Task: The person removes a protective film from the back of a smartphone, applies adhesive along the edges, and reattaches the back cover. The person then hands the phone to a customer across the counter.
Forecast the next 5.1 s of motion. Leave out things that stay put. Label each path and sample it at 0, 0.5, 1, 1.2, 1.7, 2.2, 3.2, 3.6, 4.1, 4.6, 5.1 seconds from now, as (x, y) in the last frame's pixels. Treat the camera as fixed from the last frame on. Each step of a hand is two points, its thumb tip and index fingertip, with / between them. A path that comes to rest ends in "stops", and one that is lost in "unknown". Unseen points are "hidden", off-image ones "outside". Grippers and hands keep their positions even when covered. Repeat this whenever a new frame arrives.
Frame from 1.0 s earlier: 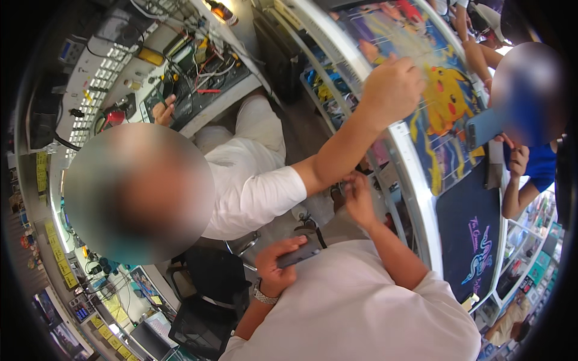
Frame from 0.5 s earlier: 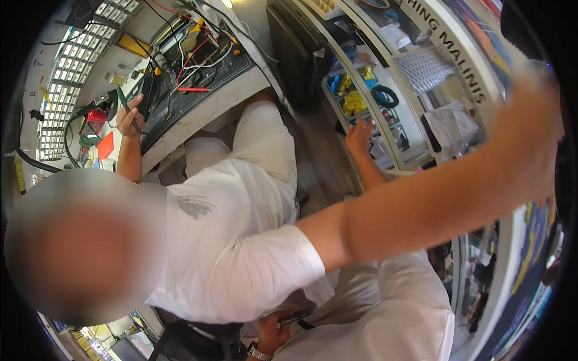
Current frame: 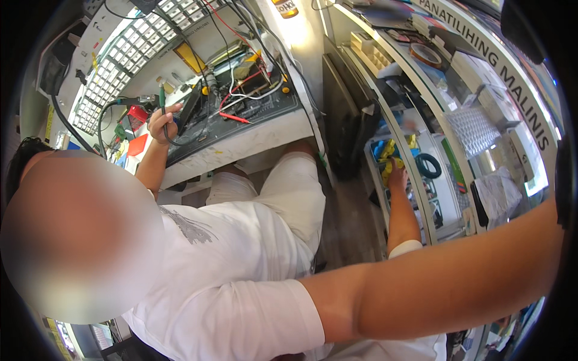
left hand: (292, 357)/(295, 351) outside outside unknown
right hand: (387, 174)/(389, 154) (374, 240)/(387, 229) unknown

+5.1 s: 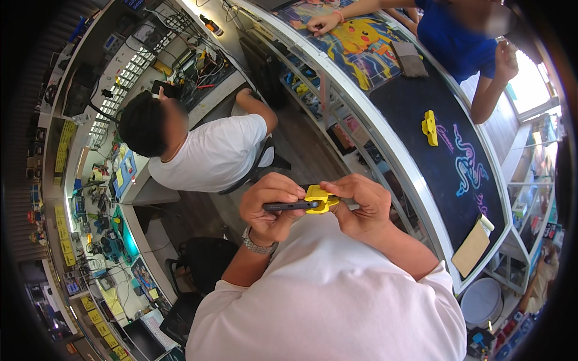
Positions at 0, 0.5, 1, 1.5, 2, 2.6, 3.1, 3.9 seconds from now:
dark smartphone: (291, 205) (296, 205) (304, 193) (313, 189) (314, 160) (286, 129) (305, 157) (310, 139)
yellow plastic clamp: (320, 199) (324, 202) (333, 192) (337, 191) (344, 170) (298, 161) (289, 164) (301, 167)
yellow plastic clamp: (430, 128) (430, 128) (430, 128) (430, 128) (430, 128) (430, 128) (436, 121) (347, 156)
left hand: (306, 209)/(291, 196) (311, 210)/(298, 196) (294, 203)/(301, 186) (304, 198)/(309, 183) (297, 173)/(273, 157) (300, 138)/(276, 124) (294, 142)/(288, 140) (326, 167)/(305, 117)
right hand: (329, 199)/(327, 188) (318, 208)/(321, 187) (319, 205)/(327, 189) (317, 198)/(324, 182) (341, 159)/(349, 151) (395, 128)/(412, 120) (431, 120)/(438, 121) (354, 149)/(351, 147)

